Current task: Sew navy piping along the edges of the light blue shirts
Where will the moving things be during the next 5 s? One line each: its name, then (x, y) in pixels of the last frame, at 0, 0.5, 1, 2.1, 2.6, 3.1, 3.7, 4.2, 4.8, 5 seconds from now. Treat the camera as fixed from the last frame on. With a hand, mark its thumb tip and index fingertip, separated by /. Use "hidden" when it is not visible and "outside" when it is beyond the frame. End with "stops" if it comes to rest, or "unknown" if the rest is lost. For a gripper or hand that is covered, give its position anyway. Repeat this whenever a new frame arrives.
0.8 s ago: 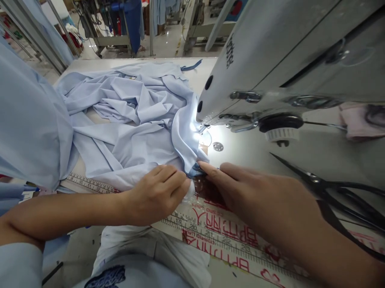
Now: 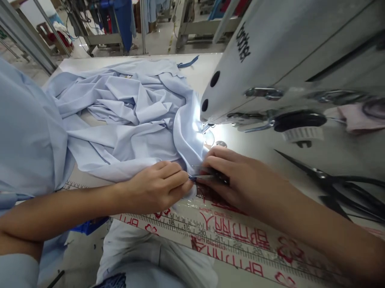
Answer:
small black thread snips: (214, 175) (217, 177) (239, 180) (211, 181) (209, 181) (207, 177) (207, 168) (200, 165) (239, 174) (208, 205)
left hand: (185, 189)/(188, 183) (186, 191)/(182, 189) (184, 195)/(191, 187) (192, 189)/(189, 186) (191, 189)/(189, 187) (193, 188)/(192, 185) (179, 187)/(186, 182) (182, 189)/(184, 184) (180, 191)/(185, 186) (180, 189)/(182, 184)
right hand: (202, 175)/(207, 177) (206, 177)/(204, 173) (214, 171)/(209, 167) (246, 196)/(211, 173) (243, 193)/(207, 176) (233, 186)/(210, 170) (201, 164)/(200, 167) (201, 159)/(194, 162) (219, 162)/(211, 165) (211, 188)/(191, 177)

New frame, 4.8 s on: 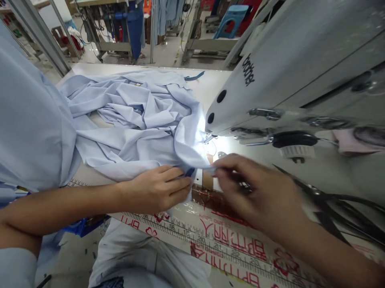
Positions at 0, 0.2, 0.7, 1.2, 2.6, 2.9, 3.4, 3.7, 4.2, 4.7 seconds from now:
light blue shirt with navy piping: (138, 126) (139, 125) (140, 122) (139, 122) (141, 125) (144, 125) (149, 127) (146, 127) (134, 127) (124, 125)
small black thread snips: (241, 182) (210, 211) (214, 215) (218, 162) (213, 219) (209, 223) (217, 228) (216, 226) (211, 179) (200, 163)
left hand: (183, 195)/(187, 191) (183, 194)/(184, 189) (182, 196)/(188, 191) (182, 196)/(186, 191) (184, 201)/(191, 195) (182, 203)/(191, 197) (195, 198)/(195, 192) (183, 197)/(193, 188) (182, 198)/(183, 195) (191, 186)/(193, 189)
right hand: (222, 170)/(214, 173) (213, 195)/(194, 183) (216, 198)/(198, 186) (202, 156)/(213, 163) (216, 200)/(197, 190) (213, 201)/(197, 191) (215, 204)/(197, 193) (218, 203)/(199, 192) (201, 178)/(195, 169) (192, 168)/(203, 168)

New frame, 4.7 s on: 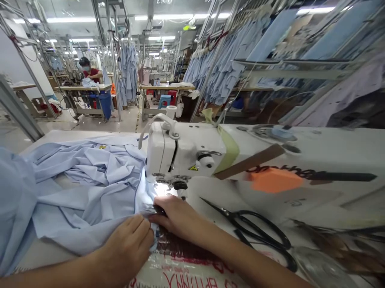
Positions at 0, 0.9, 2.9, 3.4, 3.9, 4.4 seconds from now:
light blue shirt with navy piping: (90, 186) (106, 181) (104, 176) (104, 177) (107, 175) (102, 178)
small black thread snips: (155, 210) (169, 200) (174, 203) (161, 212) (169, 211) (165, 218)
left hand: (147, 236)/(152, 239) (153, 237)/(152, 237) (143, 204)/(140, 209) (142, 203)/(139, 207) (138, 194)/(135, 200) (140, 198)/(135, 204)
right hand: (150, 217)/(158, 215) (157, 208)/(167, 206) (160, 207)/(162, 207) (152, 212)/(154, 212) (160, 205)/(159, 206) (157, 208)/(157, 210)

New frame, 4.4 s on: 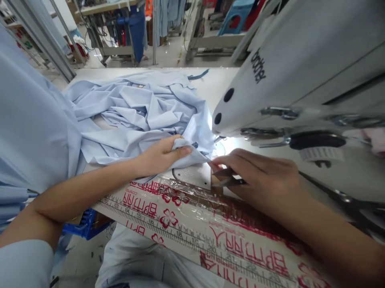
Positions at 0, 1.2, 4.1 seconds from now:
left hand: (193, 148)/(183, 155) (203, 186)/(198, 186) (203, 176)/(201, 179)
right hand: (216, 164)/(215, 166) (239, 184)/(222, 166) unknown

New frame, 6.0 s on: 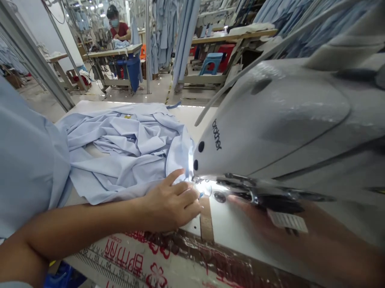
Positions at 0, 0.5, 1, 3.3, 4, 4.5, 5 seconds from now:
light blue shirt with navy piping: (128, 150) (130, 142) (132, 141) (127, 143) (128, 138) (129, 132) (113, 168)
small black thread snips: hidden (236, 213) (223, 204) (215, 202) (218, 215) (221, 227) (178, 228)
left hand: (190, 201)/(192, 205) (196, 192)/(183, 190) (192, 190)/(185, 192) (191, 216)/(197, 197) (191, 199)/(192, 188) (165, 158)/(163, 163) (109, 211)/(112, 211)

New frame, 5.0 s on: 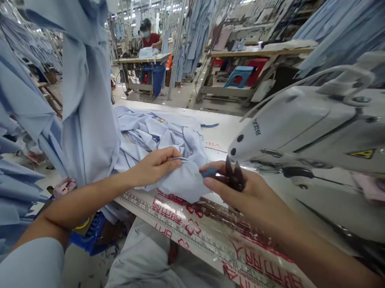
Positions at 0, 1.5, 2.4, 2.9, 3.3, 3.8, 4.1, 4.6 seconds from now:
light blue shirt with navy piping: (162, 148) (162, 148) (161, 148) (160, 150) (158, 150) (167, 161) (167, 161) (167, 199)
large black scissors: (355, 242) hidden (229, 179) (227, 204) (231, 203) (233, 205) (234, 207) (235, 209)
left hand: (183, 163)/(179, 167) (190, 167)/(187, 165) (186, 167)/(185, 171) (190, 175)/(190, 179) (195, 182)/(185, 188) (205, 116)/(203, 114) (201, 122)/(194, 119) (204, 159)/(203, 158)

